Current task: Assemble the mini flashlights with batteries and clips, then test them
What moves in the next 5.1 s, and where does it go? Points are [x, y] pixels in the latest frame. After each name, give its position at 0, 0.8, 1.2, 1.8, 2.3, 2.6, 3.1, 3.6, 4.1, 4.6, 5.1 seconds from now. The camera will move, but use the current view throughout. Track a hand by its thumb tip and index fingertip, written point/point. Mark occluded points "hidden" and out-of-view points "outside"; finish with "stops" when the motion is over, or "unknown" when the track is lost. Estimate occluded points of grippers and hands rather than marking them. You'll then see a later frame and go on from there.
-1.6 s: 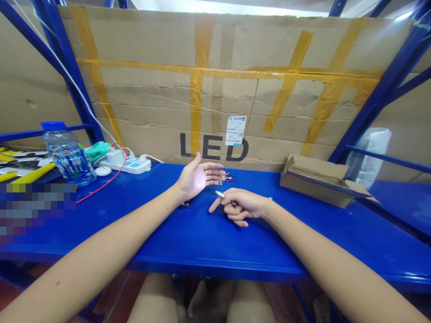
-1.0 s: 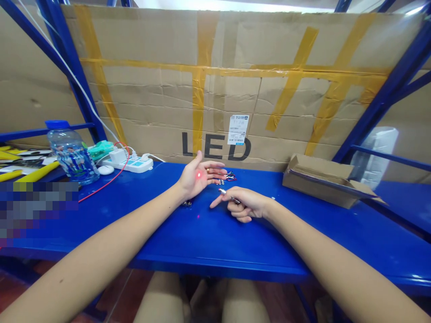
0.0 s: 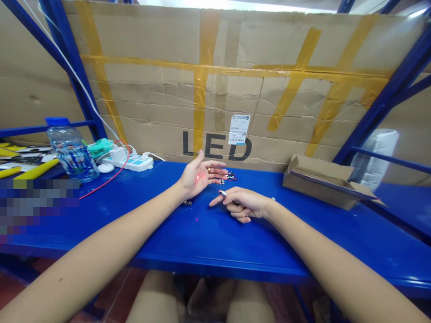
silver mini flashlight with clip: [228, 196] [225, 161] [219, 169] stops
purple mini flashlight: hidden [192, 196] [192, 196] [192, 196] [192, 196] [192, 196] [195, 200] [221, 200] [240, 184] [236, 188] [232, 186]
left hand: [202, 147]/[226, 166] [197, 156]/[199, 163] [195, 162]/[198, 162] [195, 163]/[199, 164] [197, 181]/[202, 182] [194, 186]/[198, 189] [196, 187]/[200, 189] [207, 192]/[207, 192] [216, 187]/[221, 182] [209, 187]/[216, 188] [211, 186]/[212, 189]
right hand: [224, 203]/[209, 205] [225, 164]/[225, 164] [219, 169]/[217, 171] [223, 168]/[217, 170] [224, 161]/[220, 166] [203, 202]/[192, 199] [200, 198]/[195, 195] [224, 206]/[222, 203] [239, 187]/[240, 183] [234, 188]/[232, 179] [229, 191]/[224, 190]

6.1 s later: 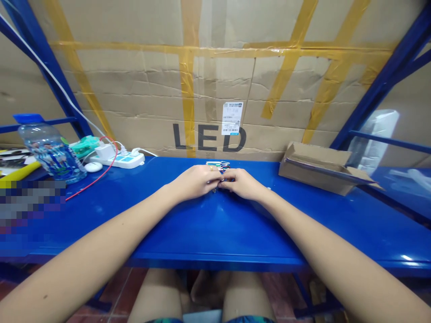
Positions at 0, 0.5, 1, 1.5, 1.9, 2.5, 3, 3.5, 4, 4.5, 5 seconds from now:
silver button battery: hidden hidden [208, 182] [205, 183] [220, 178] [221, 179] hidden hidden hidden hidden hidden
silver button battery: [208, 185] [208, 185] [208, 185] [208, 185] [208, 185] [208, 185] [208, 185] [208, 185] [209, 184] [220, 178] hidden
left hand: [219, 181]/[221, 183] [214, 182]/[224, 182] [205, 173]/[212, 174] [204, 182]/[204, 184] [218, 175]/[219, 176] [220, 182]/[223, 186] [215, 181]/[223, 182] [207, 174]/[216, 175] [207, 185]/[207, 188] [221, 180]/[222, 184] [219, 172]/[218, 172]
right hand: [218, 185]/[217, 187] [220, 186]/[219, 188] [220, 172]/[219, 175] [220, 186]/[215, 184] [219, 185]/[216, 186] [219, 186]/[216, 187] [218, 187]/[219, 188] [219, 186]/[217, 187] [219, 186]/[218, 189] [218, 185]/[217, 188] [216, 180]/[216, 183]

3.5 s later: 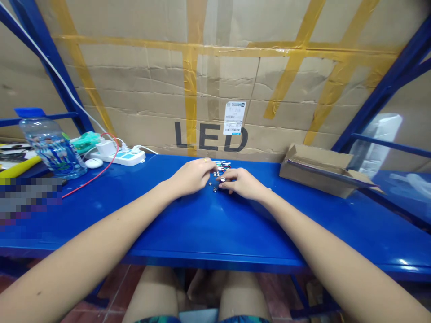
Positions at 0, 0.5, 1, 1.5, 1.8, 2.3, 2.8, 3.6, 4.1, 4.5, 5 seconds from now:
purple mini flashlight: [223, 179] [223, 179] [222, 178] [220, 172] [204, 158] [217, 168] [217, 170] [218, 172] [218, 172] [218, 173] [220, 169]
small flashlight end cap: [215, 189] [215, 189] [215, 189] [215, 189] [215, 189] [223, 169] [223, 172] [223, 173] [224, 172] [223, 173] [225, 170]
silver button battery: [209, 184] [210, 183] [221, 177] hidden hidden hidden hidden hidden hidden hidden hidden
left hand: [208, 173]/[217, 174] [207, 184]/[208, 187] [222, 179]/[223, 183] [220, 171]/[220, 172] [211, 156]/[213, 156] [220, 171]/[220, 170] [219, 173]/[221, 176] [220, 170]/[223, 177] [222, 173]/[223, 178] [222, 176]/[222, 176] [223, 170]/[224, 174]
right hand: [219, 185]/[217, 187] [220, 186]/[218, 188] [219, 184]/[218, 187] [217, 179]/[217, 183] [214, 190]/[216, 193] [223, 166]/[226, 167] [224, 173]/[226, 177] [225, 173]/[228, 178] [226, 171]/[228, 176] [225, 171]/[228, 177] [226, 170]/[230, 180]

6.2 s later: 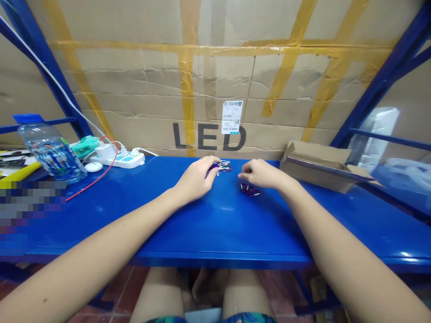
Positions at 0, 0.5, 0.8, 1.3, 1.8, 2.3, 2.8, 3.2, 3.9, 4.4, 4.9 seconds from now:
purple mini flashlight: [213, 166] [217, 167] [217, 168] [215, 168] [212, 170] [212, 170] [213, 168] [214, 166] [218, 166] [215, 165] [221, 171]
purple carabiner clip: [244, 187] [244, 187] [244, 187] [244, 185] [226, 187] [223, 173] [225, 170] [227, 168] [227, 167] [230, 170] [232, 181]
left hand: [218, 168]/[222, 165] [223, 170]/[223, 168] [221, 170]/[222, 168] [219, 171]/[221, 169] [212, 172]/[215, 173] [217, 173]/[217, 177] [219, 171]/[214, 176] [220, 169]/[217, 168] [216, 171]/[220, 169] [213, 166]/[216, 164] [218, 170]/[219, 166]
right hand: [238, 176]/[245, 181] [237, 180]/[237, 181] [240, 184]/[239, 187] [253, 181]/[243, 186] [229, 190]/[229, 192] [219, 174]/[223, 179] [224, 171]/[227, 172] [226, 167]/[230, 171] [226, 167]/[230, 173] [228, 165]/[225, 164] [220, 174]/[221, 178]

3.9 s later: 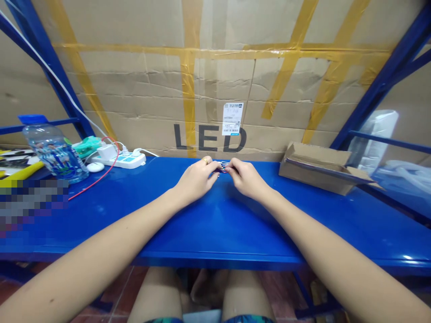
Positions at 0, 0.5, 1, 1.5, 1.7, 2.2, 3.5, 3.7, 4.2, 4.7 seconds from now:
purple mini flashlight: [218, 168] [215, 166] [222, 172] [226, 180] [227, 182] [227, 181] [222, 188] stops
purple carabiner clip: [228, 169] [230, 172] [233, 182] [235, 194] [236, 196] [239, 200] [242, 205] stops
left hand: [217, 172]/[220, 171] [214, 168]/[217, 166] [218, 171]/[220, 168] [220, 177]/[226, 175] [222, 179]/[229, 175] [225, 174]/[230, 170] [194, 142]/[218, 156] stops
right hand: [227, 168]/[230, 174] [229, 167]/[225, 166] [220, 176]/[222, 179] [221, 186]/[216, 187] [219, 189]/[215, 191] [222, 189]/[222, 185] [222, 199]/[213, 200] stops

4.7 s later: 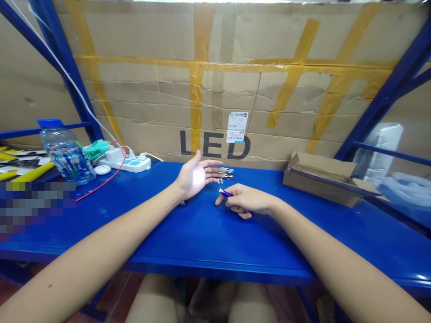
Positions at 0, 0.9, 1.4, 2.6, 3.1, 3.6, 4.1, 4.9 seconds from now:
purple mini flashlight: [228, 194] [227, 192] [228, 192] [227, 160] [218, 166] stops
purple carabiner clip: [248, 212] hidden hidden hidden hidden hidden hidden [228, 167]
left hand: [201, 149]/[224, 164] [201, 149]/[223, 165] [201, 149]/[222, 165] [190, 151]/[196, 159] [188, 151]/[195, 161] [194, 167]/[195, 172] [191, 180]/[194, 184] [198, 181]/[198, 184]
right hand: [229, 208]/[217, 204] [224, 202]/[218, 203] [226, 202]/[216, 202] [226, 161]/[224, 161] [217, 166]/[214, 168] [216, 168]/[213, 169] [219, 162]/[216, 168] [189, 200]/[189, 201]

